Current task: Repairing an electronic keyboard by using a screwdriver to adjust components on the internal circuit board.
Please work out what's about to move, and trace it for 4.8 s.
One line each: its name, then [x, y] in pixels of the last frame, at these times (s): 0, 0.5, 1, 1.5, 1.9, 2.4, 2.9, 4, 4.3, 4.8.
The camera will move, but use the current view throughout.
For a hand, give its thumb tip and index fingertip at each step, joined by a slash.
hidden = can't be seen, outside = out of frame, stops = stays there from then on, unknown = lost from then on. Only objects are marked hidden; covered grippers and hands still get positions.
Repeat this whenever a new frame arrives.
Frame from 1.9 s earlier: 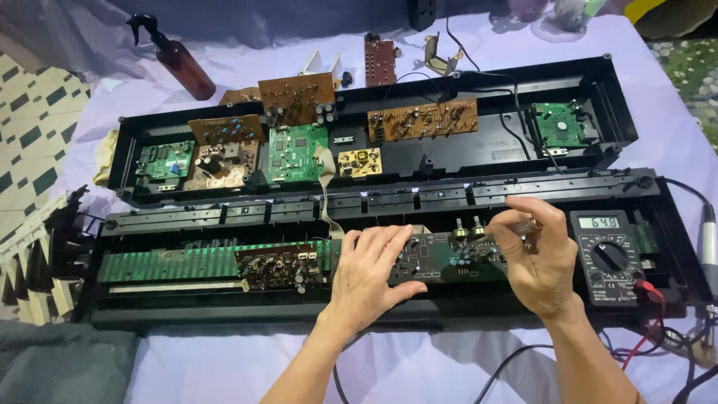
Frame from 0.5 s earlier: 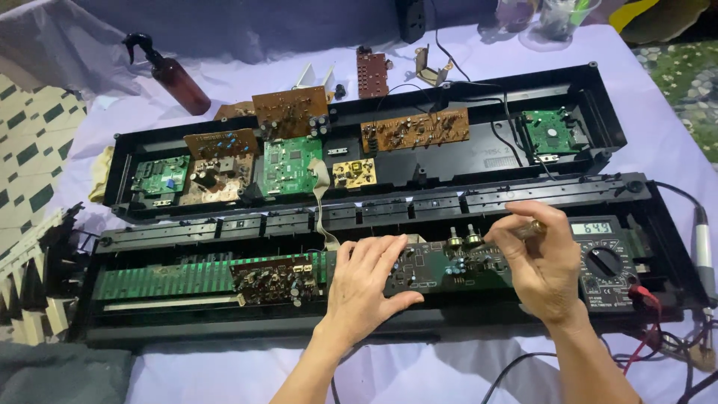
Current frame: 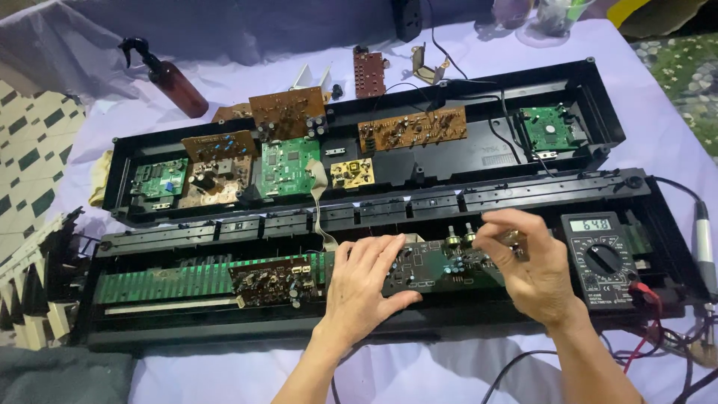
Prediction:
right hand: [483, 244]/[491, 216] [490, 235]/[500, 211] [492, 232]/[505, 209] [490, 232]/[504, 208] [485, 243]/[490, 218] [484, 238]/[496, 213] [484, 241]/[491, 216] [479, 247]/[483, 220] [478, 248]/[483, 219] [482, 241]/[492, 212]

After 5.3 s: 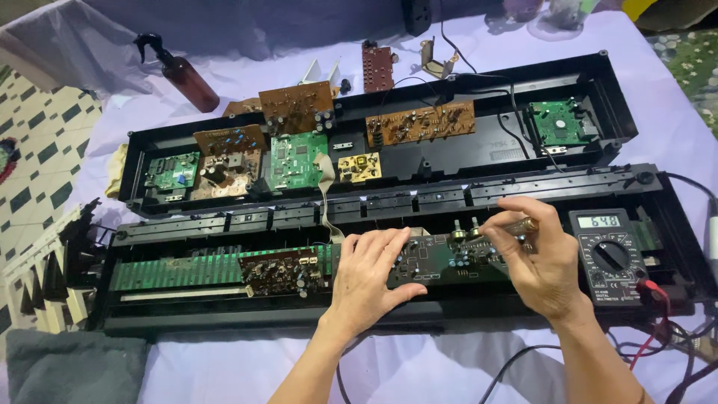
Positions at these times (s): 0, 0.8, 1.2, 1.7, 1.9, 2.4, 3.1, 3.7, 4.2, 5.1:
right hand: [491, 231]/[505, 203] [489, 234]/[499, 204] [490, 238]/[496, 209] [494, 230]/[504, 203] [491, 238]/[495, 211] [492, 234]/[501, 207] [492, 237]/[497, 210] [495, 233]/[498, 207] [499, 233]/[504, 207] [493, 240]/[493, 212]

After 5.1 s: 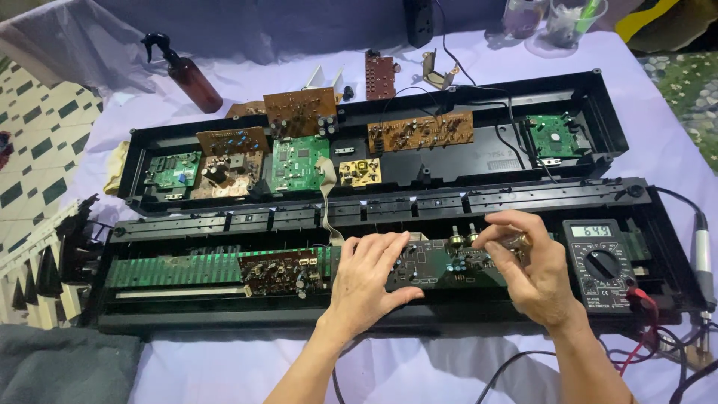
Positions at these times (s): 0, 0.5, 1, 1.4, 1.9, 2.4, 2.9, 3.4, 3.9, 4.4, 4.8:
small clear-handled screwdriver: [503, 242] [503, 240] [509, 237] [505, 242] [505, 239] [510, 239] [508, 238] [508, 236] [537, 234] [538, 234] [512, 231]
right hand: [491, 245]/[492, 218] [492, 243]/[494, 218] [499, 237]/[502, 212] [493, 245]/[494, 220] [491, 239]/[498, 214] [502, 238]/[499, 215] [496, 239]/[502, 209] [493, 238]/[502, 208] [537, 225]/[544, 209] [574, 204]/[575, 195] [527, 212]/[530, 196]

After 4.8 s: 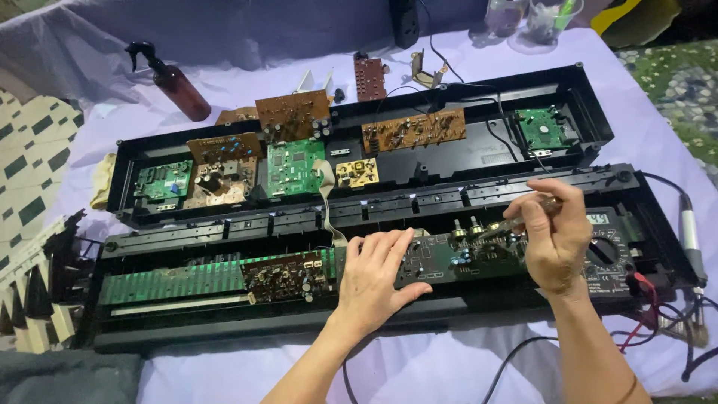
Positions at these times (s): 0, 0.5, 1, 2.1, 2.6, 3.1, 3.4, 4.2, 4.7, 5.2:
small clear-handled screwdriver: [516, 221] [509, 224] [510, 222] [518, 223] [505, 231] [512, 226] [511, 226] [509, 227] [507, 229] [503, 230]
right hand: [529, 201]/[531, 186] [506, 221]/[508, 199] [502, 214]/[516, 191] [511, 213]/[520, 190] [492, 228]/[490, 206] [502, 219]/[504, 197] [501, 216]/[505, 196] [499, 223]/[500, 199] [496, 226]/[495, 202] [490, 228]/[492, 201]

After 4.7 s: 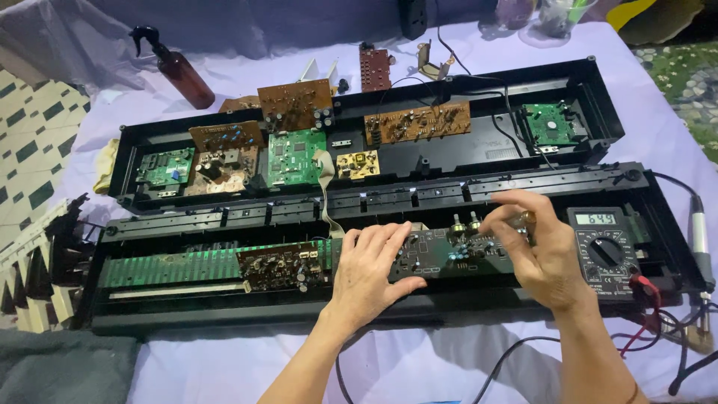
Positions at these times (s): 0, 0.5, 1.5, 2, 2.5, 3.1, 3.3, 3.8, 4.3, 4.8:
small clear-handled screwdriver: [506, 224] [502, 225] [521, 219] [514, 224] [530, 218] [520, 224] [539, 217] [528, 216] [522, 217] [522, 220]
right hand: [495, 221]/[495, 196] [489, 222]/[492, 195] [513, 213]/[519, 190] [507, 225]/[503, 198] [524, 215]/[525, 189] [513, 223]/[510, 196] [532, 213]/[533, 189] [519, 217]/[519, 188] [510, 221]/[515, 189] [500, 212]/[502, 189]

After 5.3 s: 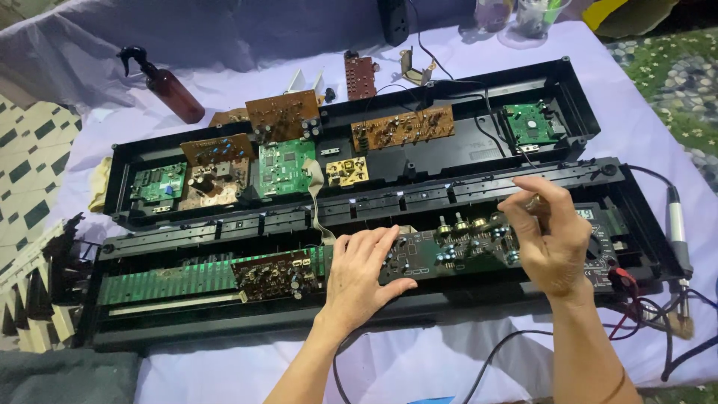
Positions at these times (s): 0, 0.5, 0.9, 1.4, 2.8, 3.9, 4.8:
small clear-handled screwdriver: [518, 212] [512, 212] [521, 210] [518, 212] [535, 211] [528, 216] [527, 220]
right hand: [507, 204]/[518, 183] [502, 209]/[505, 182] [514, 205]/[518, 178] [511, 207]/[511, 181] [525, 204]/[531, 181] [519, 214]/[521, 195] [509, 221]/[518, 199]

